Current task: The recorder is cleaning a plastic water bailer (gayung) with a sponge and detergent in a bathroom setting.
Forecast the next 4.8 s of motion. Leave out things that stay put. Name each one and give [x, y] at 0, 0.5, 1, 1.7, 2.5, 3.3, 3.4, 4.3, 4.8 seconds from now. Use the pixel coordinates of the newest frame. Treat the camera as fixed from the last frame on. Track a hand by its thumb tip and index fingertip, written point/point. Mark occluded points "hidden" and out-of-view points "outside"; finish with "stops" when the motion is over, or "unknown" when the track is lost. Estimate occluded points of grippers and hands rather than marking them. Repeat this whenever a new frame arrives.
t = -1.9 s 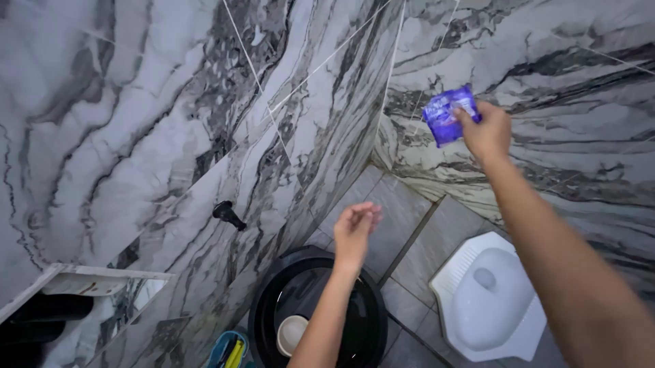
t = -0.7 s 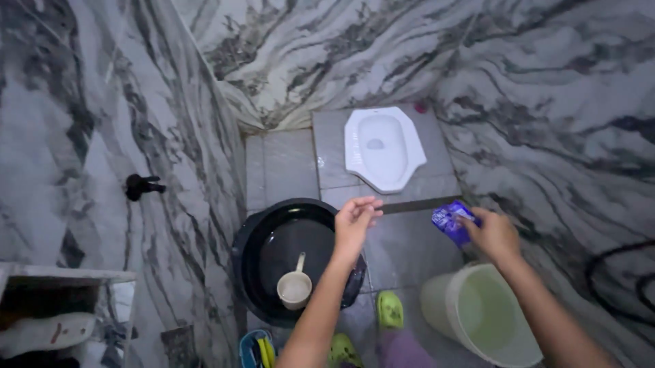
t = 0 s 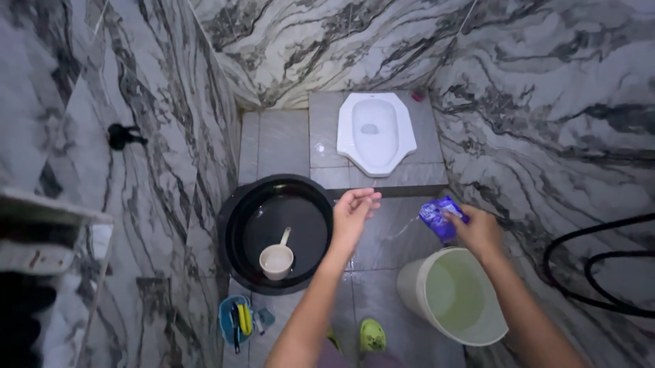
purple detergent sachet: [441, 218] [413, 272] [272, 345] [219, 320] [213, 317] stops
cream plastic water bailer: [276, 260] [276, 260] [276, 260] [276, 260] [268, 270] [350, 224] [361, 217] [357, 213] [335, 208]
left hand: [368, 199]/[371, 192] [340, 292]/[335, 269] outside [209, 330]/[212, 332] [255, 307]/[252, 303] [343, 244]/[348, 244] [351, 236]/[354, 234] [336, 202]/[340, 198] [314, 227]/[333, 220]
right hand: [445, 213]/[455, 210] [411, 275]/[406, 269] [270, 356]/[259, 332] [246, 306]/[239, 303] [271, 274]/[272, 270] [349, 238]/[353, 227] [371, 238]/[385, 227] [391, 200]/[373, 218] [340, 246]/[340, 245]

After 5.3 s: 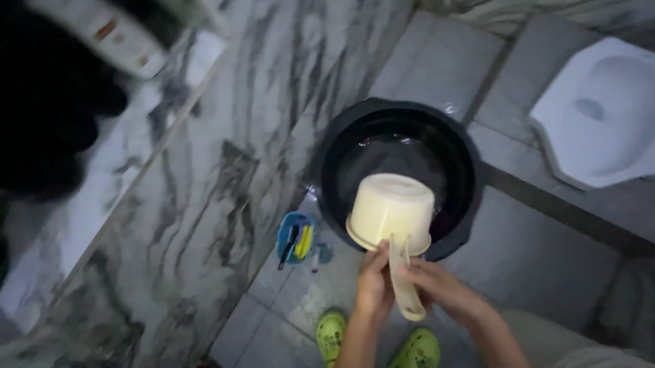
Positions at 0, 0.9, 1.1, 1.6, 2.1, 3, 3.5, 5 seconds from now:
cream plastic water bailer: [392, 217] [228, 238] [239, 246] [259, 240] [256, 241] [250, 233] [283, 210] hidden
black scrub brush with white bristles: hidden hidden hidden hidden hidden [259, 188] [363, 166] hidden
left hand: [384, 244]/[396, 239] [244, 267]/[250, 255] [252, 271]/[263, 261] [273, 262]/[280, 255] [270, 261]/[276, 253] [265, 254]/[272, 247] [294, 244]/[298, 232] unknown
right hand: [403, 265]/[393, 277] [267, 182]/[265, 184] [277, 172]/[275, 172] [279, 191]/[276, 190] [277, 198]/[284, 192] [264, 189]/[267, 178] [388, 163]/[370, 164] unknown

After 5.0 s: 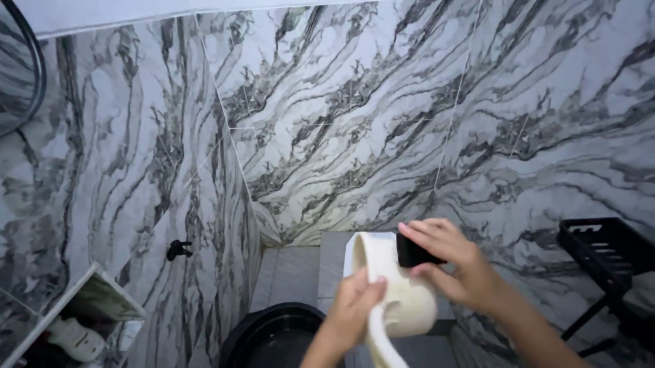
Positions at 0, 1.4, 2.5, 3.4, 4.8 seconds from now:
cream plastic water bailer: [394, 286] [380, 240] [383, 227] [396, 203] [370, 210]
black scrub brush with white bristles: [420, 249] [429, 217] [435, 233] [454, 200] [396, 235]
left hand: [383, 278]/[395, 271] [366, 249]/[374, 241] [368, 232]/[392, 225] [400, 205]/[410, 205] [351, 205]/[382, 210]
right hand: [413, 273]/[405, 229] [417, 228]/[425, 190] [417, 246]/[428, 211] [436, 211]/[447, 179] [379, 251]/[385, 215]

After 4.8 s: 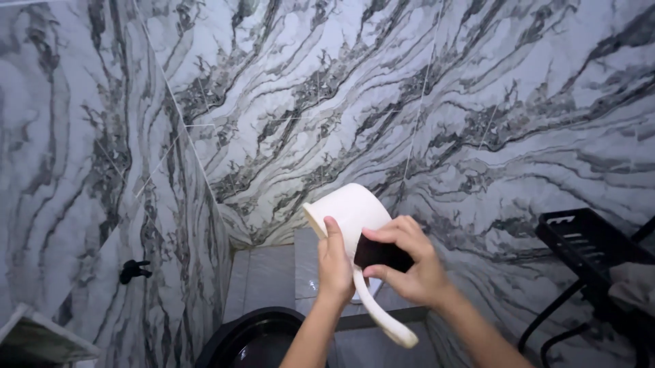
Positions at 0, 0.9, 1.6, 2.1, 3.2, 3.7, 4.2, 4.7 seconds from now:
cream plastic water bailer: [349, 223] [299, 221] [266, 225] [270, 205] [235, 208] [241, 218] [324, 203] [337, 197]
black scrub brush with white bristles: [383, 255] [387, 282] [379, 293] [345, 284] [344, 283] [365, 257] [336, 315] [354, 289]
left hand: [327, 220]/[362, 221] [330, 210]/[331, 219] [312, 254]/[313, 247] [324, 242]/[335, 237] [280, 231]/[307, 220] [291, 240]/[300, 230] [309, 237]/[354, 246] [329, 236]/[368, 241]
right hand: [366, 274]/[369, 234] [358, 291]/[357, 266] [373, 278]/[368, 264] [325, 265]/[343, 238] [333, 257]/[342, 236] [361, 228]/[365, 214] [327, 345]/[319, 293] [339, 308]/[345, 260]

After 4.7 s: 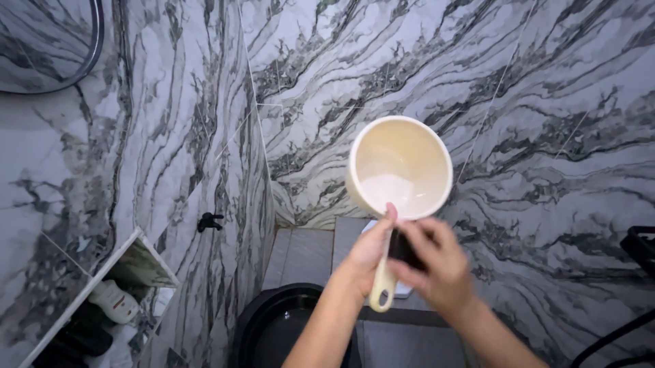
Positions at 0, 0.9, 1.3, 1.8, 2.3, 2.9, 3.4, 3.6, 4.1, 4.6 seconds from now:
cream plastic water bailer: [399, 172] [369, 166] [361, 162] [296, 172] [297, 209] [312, 264] [337, 326] [341, 332] [349, 315] [349, 300]
black scrub brush with white bristles: [407, 250] [373, 295] [378, 285] [394, 291] [411, 262] [428, 213] [387, 232] [395, 209] [400, 222] [361, 265]
left hand: [387, 205]/[422, 217] [368, 205]/[401, 219] [360, 198]/[398, 206] [317, 190]/[351, 190] [342, 213]/[363, 218] [358, 267]/[354, 231] [373, 264]/[365, 254] [372, 268]/[359, 256] [329, 235]/[336, 251] [314, 216]/[343, 235]
right hand: [390, 265]/[403, 223] [362, 320]/[367, 275] [364, 304]/[378, 263] [401, 279]/[393, 258] [396, 246]/[399, 235] [406, 217]/[401, 201] [381, 229]/[386, 199] [378, 223]/[390, 179] [406, 198]/[396, 187] [356, 288]/[348, 248]

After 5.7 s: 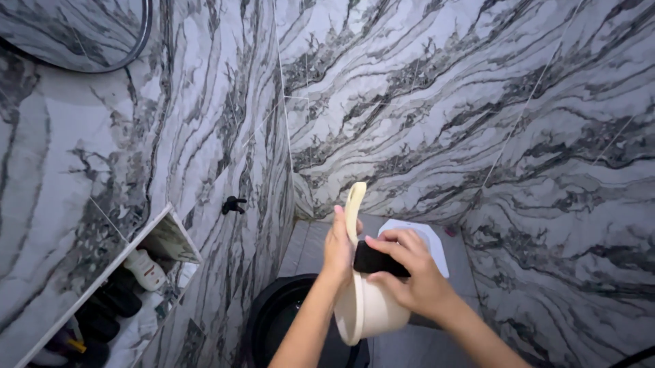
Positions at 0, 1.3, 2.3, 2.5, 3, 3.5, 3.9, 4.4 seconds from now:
cream plastic water bailer: [370, 302] [371, 279] [373, 253] [376, 249] [375, 248] [382, 243] [386, 272] [378, 281]
black scrub brush with white bristles: [379, 259] [404, 246] [428, 256] [430, 256] [428, 251] [436, 239] [415, 228] [412, 239]
left hand: [334, 212]/[359, 230] [333, 234]/[339, 243] [357, 236]/[356, 232] [357, 251]/[348, 226] [350, 247]/[351, 233] [367, 237]/[362, 226] [369, 206]/[366, 229] [380, 205]/[372, 239]
right hand: [372, 280]/[373, 243] [393, 261]/[396, 231] [398, 260]/[411, 248] [401, 267]/[412, 239] [397, 266]/[412, 244] [409, 252]/[412, 222] [397, 243]/[398, 226] [398, 259]/[393, 242]

